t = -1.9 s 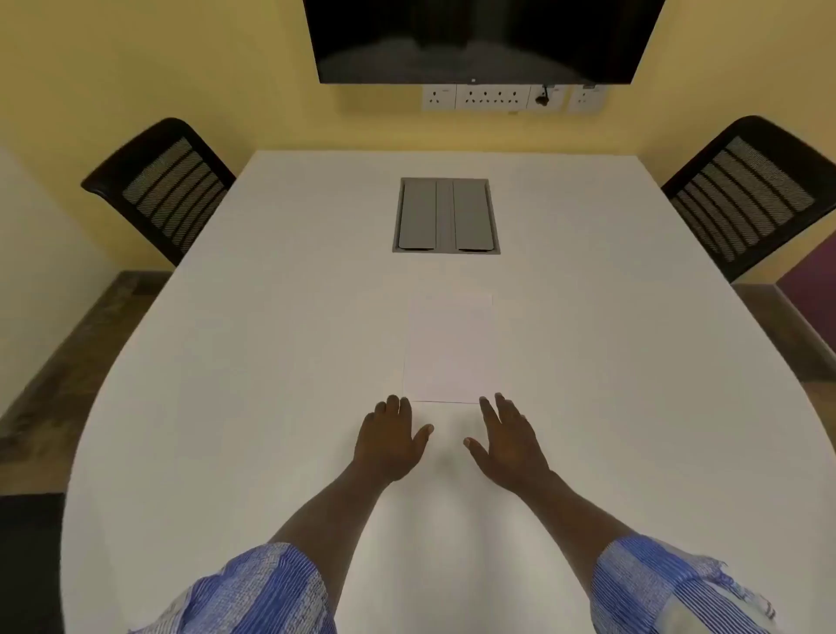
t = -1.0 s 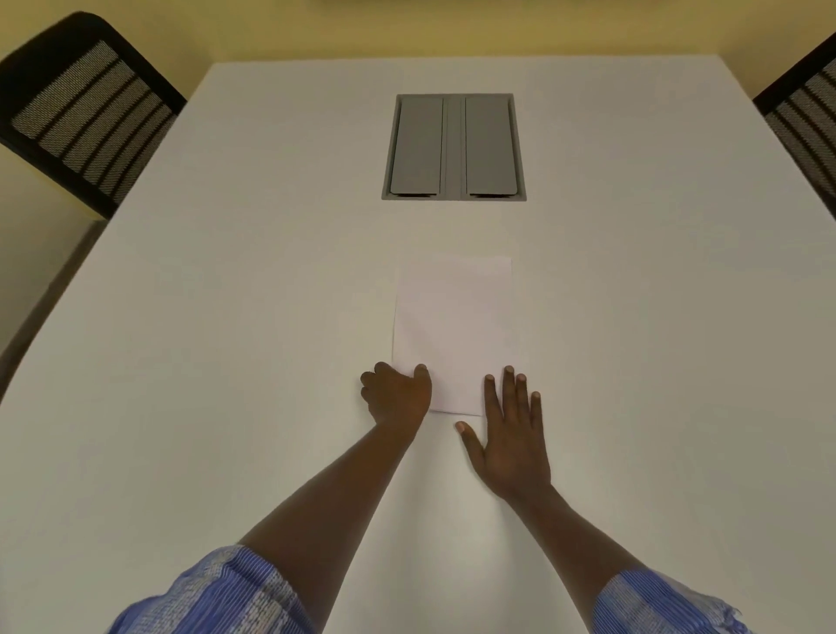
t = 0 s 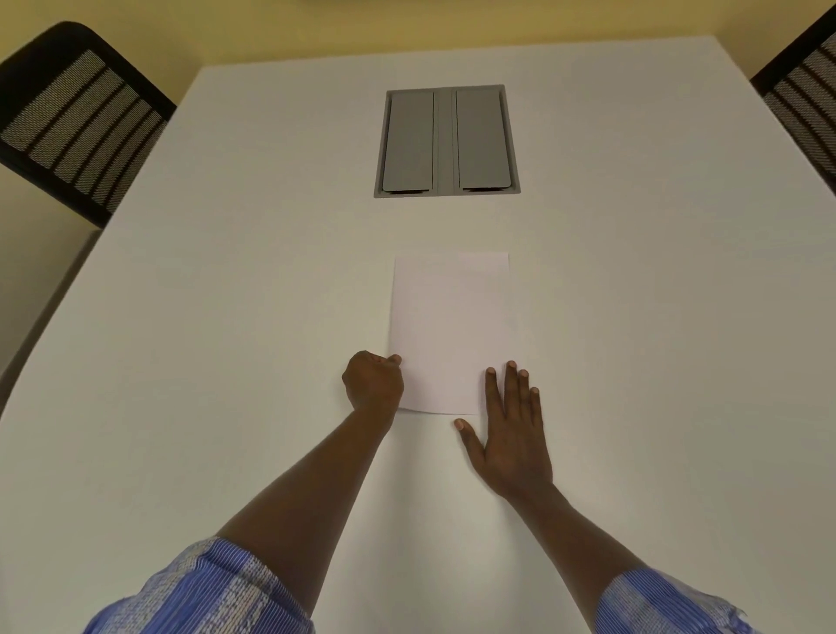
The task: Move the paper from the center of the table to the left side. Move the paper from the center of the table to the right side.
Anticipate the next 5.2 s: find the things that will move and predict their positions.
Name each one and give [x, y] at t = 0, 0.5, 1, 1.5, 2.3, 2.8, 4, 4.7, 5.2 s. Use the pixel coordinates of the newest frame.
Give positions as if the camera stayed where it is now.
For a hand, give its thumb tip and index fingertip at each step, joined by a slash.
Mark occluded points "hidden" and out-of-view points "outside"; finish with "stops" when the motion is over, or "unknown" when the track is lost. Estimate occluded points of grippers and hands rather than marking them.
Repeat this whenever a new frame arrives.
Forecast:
white paper sheet: [452, 331] [445, 332] [426, 337] [374, 411] [209, 586] [201, 568] [188, 541] stops
left hand: [394, 357]/[388, 370] [377, 365]/[383, 365] [345, 368]/[354, 368] [251, 454]/[258, 459] [54, 593]/[51, 607] [57, 574]/[68, 577] outside/[104, 590] outside/[106, 609] outside/[263, 580]
right hand: [464, 419]/[497, 373] [464, 419]/[497, 374] [482, 393]/[519, 366] [444, 432]/[437, 443] outside outside outside/[234, 574] outside/[270, 588] outside/[379, 588]

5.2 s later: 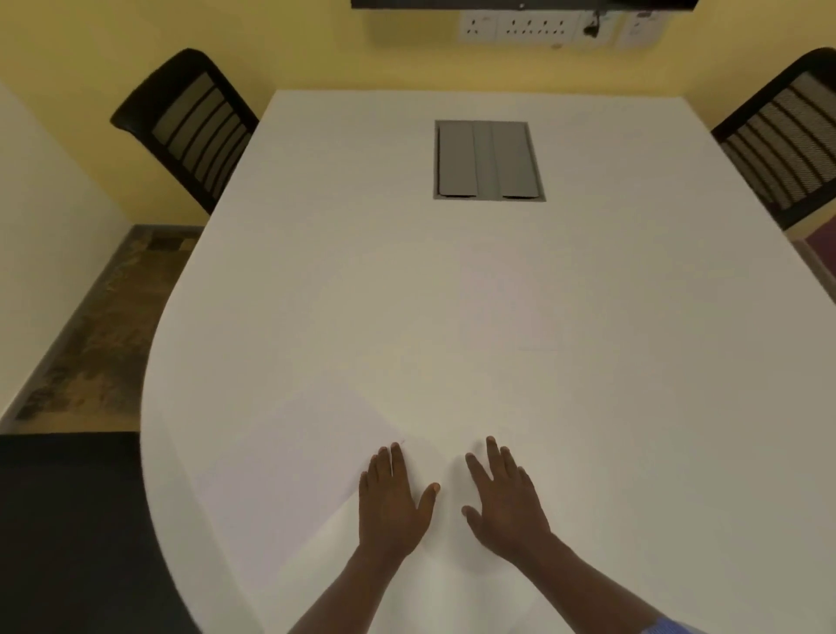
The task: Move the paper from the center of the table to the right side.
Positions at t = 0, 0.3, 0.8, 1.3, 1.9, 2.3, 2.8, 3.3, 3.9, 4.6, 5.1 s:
white paper sheet: [504, 295] [504, 295] [504, 295] [504, 295] [507, 300] [506, 297] [505, 297] [510, 293] [514, 295] [554, 373] [595, 456]
left hand: [434, 480]/[390, 444] [467, 437]/[428, 408] [478, 337]/[451, 346] [495, 333]/[460, 338] [496, 318]/[465, 330] [472, 309]/[464, 316] [469, 313]/[466, 321] [461, 313]/[465, 307] [464, 306]/[472, 305] [491, 357]/[490, 366] [496, 383]/[495, 388]
right hand: [464, 502]/[473, 449] [504, 460]/[513, 414] [524, 360]/[541, 332] [519, 349]/[534, 324] [520, 349]/[534, 326] [520, 350]/[535, 326] [520, 350]/[534, 325] [519, 349]/[540, 318] [552, 314]/[579, 309] [613, 376]/[608, 369] [683, 473]/[675, 465]

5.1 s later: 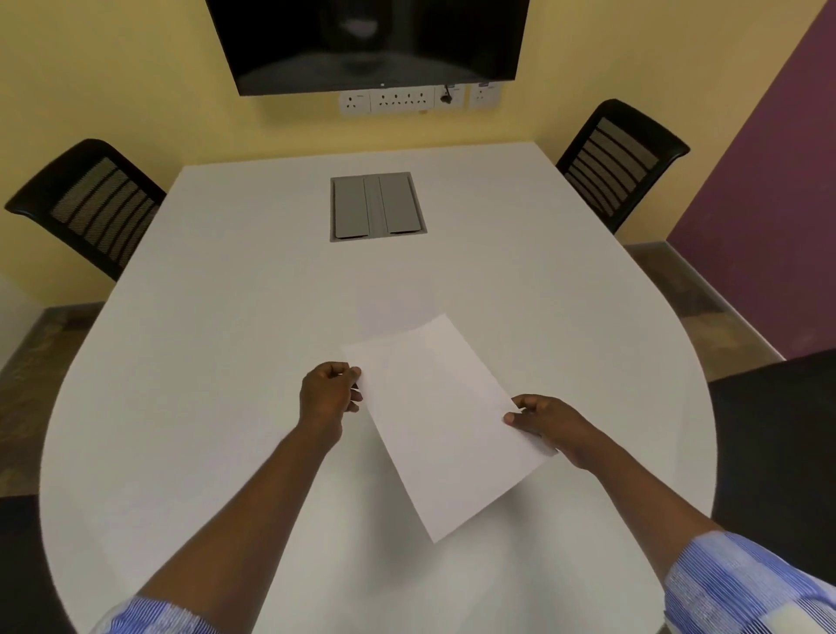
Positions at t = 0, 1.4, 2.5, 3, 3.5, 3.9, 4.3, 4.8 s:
white paper sheet: [444, 418] [586, 435] [588, 432] [587, 427] [595, 405] stops
left hand: [355, 373]/[353, 376] [512, 426]/[518, 421] [527, 431]/[530, 427] [530, 429]/[532, 428] [532, 433]/[536, 433] [502, 434]/[505, 443] [401, 443]/[402, 453] [348, 393]/[346, 402]
right hand: [504, 415]/[502, 412] [666, 410]/[668, 410] [683, 412]/[674, 398] [649, 410]/[654, 389] [619, 444]/[617, 417] [604, 429]/[611, 408] [552, 427]/[568, 405] [452, 372]/[464, 351]

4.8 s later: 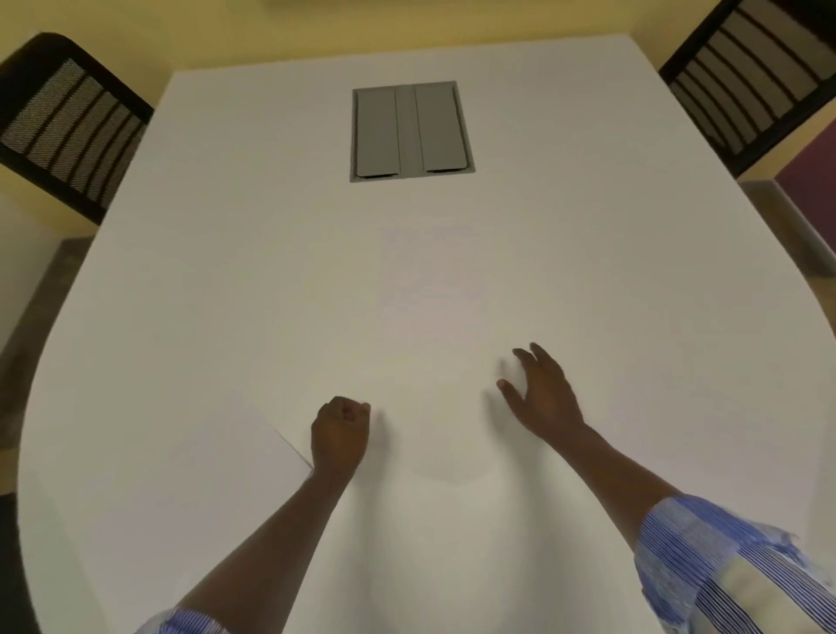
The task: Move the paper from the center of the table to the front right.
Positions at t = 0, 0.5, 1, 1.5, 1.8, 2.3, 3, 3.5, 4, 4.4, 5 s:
white paper sheet: [434, 281] [434, 281] [434, 281] [431, 279] [422, 281] [422, 277] [423, 277] [426, 257] [462, 277] [455, 301] [425, 257]
left hand: [365, 405]/[362, 416] [386, 331]/[366, 348] [404, 322]/[381, 336] [416, 298]/[391, 318] [386, 291]/[375, 295] [387, 289]/[383, 298] [381, 287]/[376, 279] [373, 282]/[384, 273] [393, 310]/[396, 312] [390, 328]/[389, 329] [376, 276]/[376, 274]
right hand: [502, 383]/[519, 353] [445, 345]/[460, 320] [443, 339]/[457, 315] [445, 335]/[454, 313] [445, 332]/[453, 310] [444, 330]/[453, 311] [442, 327]/[452, 304] [459, 315]/[479, 296] [523, 357]/[518, 365] [494, 392]/[492, 389] [462, 301]/[464, 299]

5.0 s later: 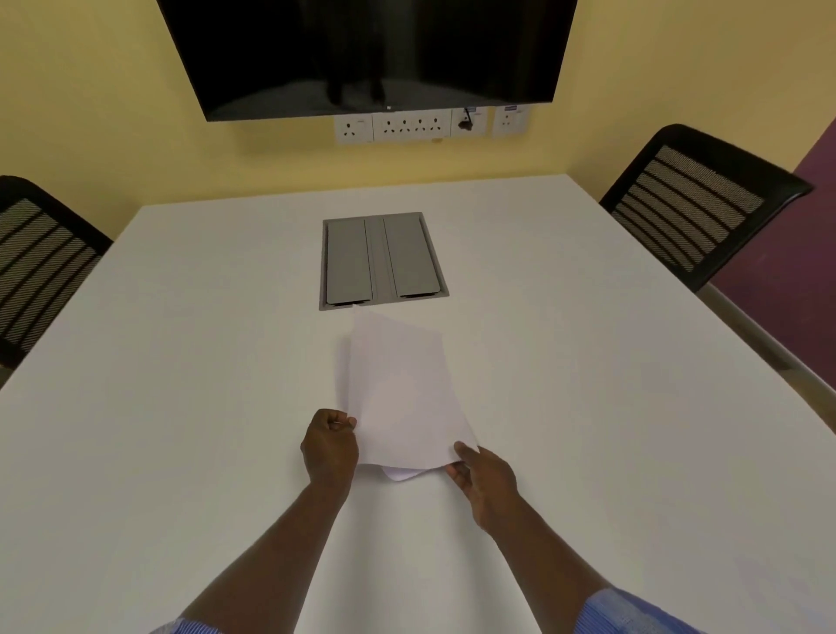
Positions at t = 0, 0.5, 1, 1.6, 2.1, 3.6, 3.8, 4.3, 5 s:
white paper sheet: [405, 392] [400, 381] [415, 365] [673, 621] hidden outside outside outside [805, 129]
left hand: [349, 424]/[350, 423] [348, 410]/[351, 409] [348, 412]/[347, 414] [495, 618]/[465, 579] outside outside outside outside [725, 176]/[731, 173]
right hand: [453, 449]/[454, 444] [450, 421]/[450, 424] [491, 433]/[487, 450] outside unknown

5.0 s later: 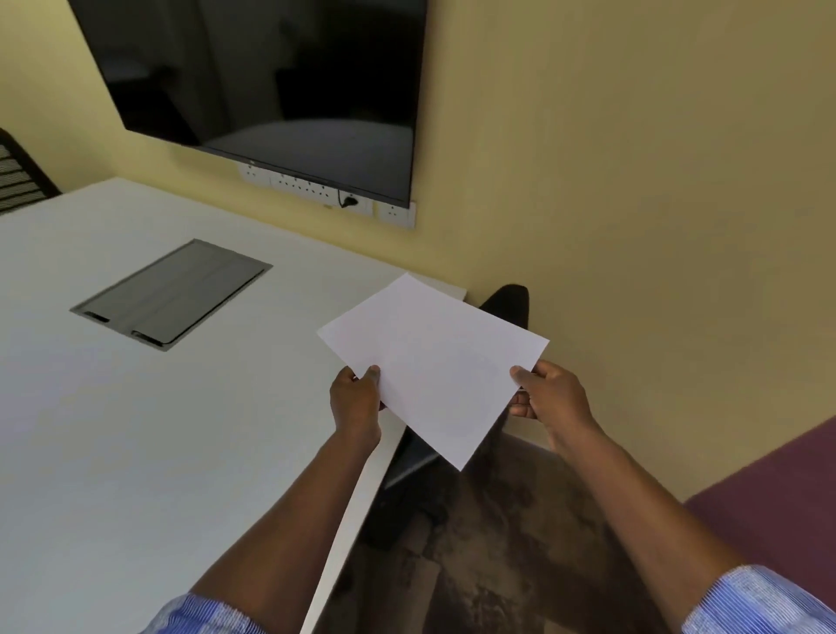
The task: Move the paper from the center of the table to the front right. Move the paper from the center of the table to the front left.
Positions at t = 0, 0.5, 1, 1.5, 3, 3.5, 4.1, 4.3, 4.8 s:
white paper sheet: [436, 361] [380, 317] [363, 350] [363, 355] [368, 344] stops
left hand: [374, 369]/[375, 369] [330, 343]/[327, 349] [319, 362]/[318, 365] [319, 361]/[315, 371] [356, 374]/[319, 363] [357, 378]/[317, 363] [330, 526]/[269, 502] [293, 584]/[225, 556] outside
right hand: [515, 368]/[510, 369] [435, 307]/[442, 318] [415, 352]/[416, 354] [414, 350]/[422, 360] [400, 363]/[404, 337] [383, 364]/[387, 334] [328, 500]/[326, 443] [298, 562]/[298, 492] outside/[236, 625]

